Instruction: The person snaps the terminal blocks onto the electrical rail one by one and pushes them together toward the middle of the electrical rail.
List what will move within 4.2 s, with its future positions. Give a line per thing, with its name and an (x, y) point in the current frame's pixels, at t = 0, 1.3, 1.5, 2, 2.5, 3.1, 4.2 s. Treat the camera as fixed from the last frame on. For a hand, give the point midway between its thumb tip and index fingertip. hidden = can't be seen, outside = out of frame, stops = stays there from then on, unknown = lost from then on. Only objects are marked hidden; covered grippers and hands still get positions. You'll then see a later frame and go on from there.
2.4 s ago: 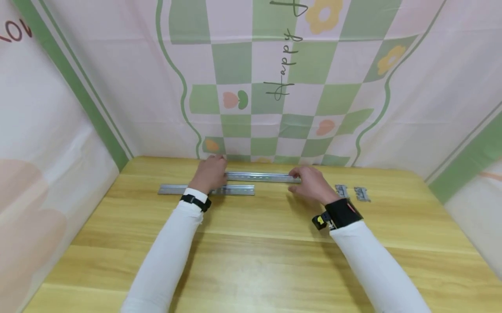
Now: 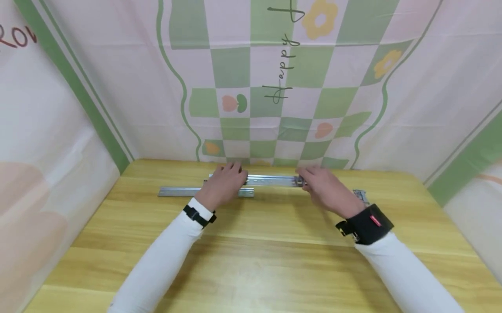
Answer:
silver metal DIN rail: (257, 181) (258, 216) stops
left hand: (253, 184) (247, 219) (246, 219) (252, 218) (254, 218) (256, 219) (260, 216)
right hand: (310, 180) (303, 215) (302, 216) (313, 196) (322, 188) (323, 190) (321, 192)

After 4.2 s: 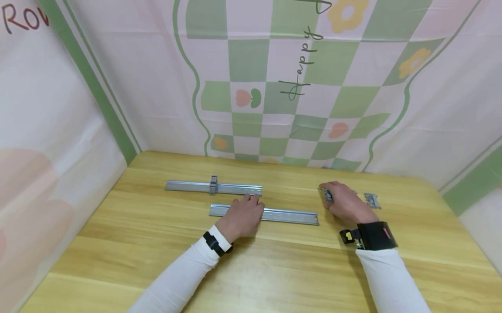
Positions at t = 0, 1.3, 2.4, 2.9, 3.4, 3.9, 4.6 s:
gray terminal block: (329, 196) (330, 197) (312, 195) (302, 200) stops
right hand: (332, 194) (334, 197) (317, 197) (307, 202) stops

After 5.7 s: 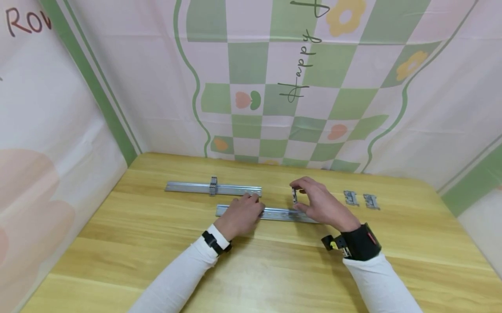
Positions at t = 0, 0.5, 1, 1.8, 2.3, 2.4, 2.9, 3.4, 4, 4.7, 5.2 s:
gray terminal block: (295, 196) (281, 200) (276, 205) (272, 206) stops
right hand: (302, 196) (291, 199) (285, 203) (282, 202) (282, 202) (282, 203) (281, 204) stops

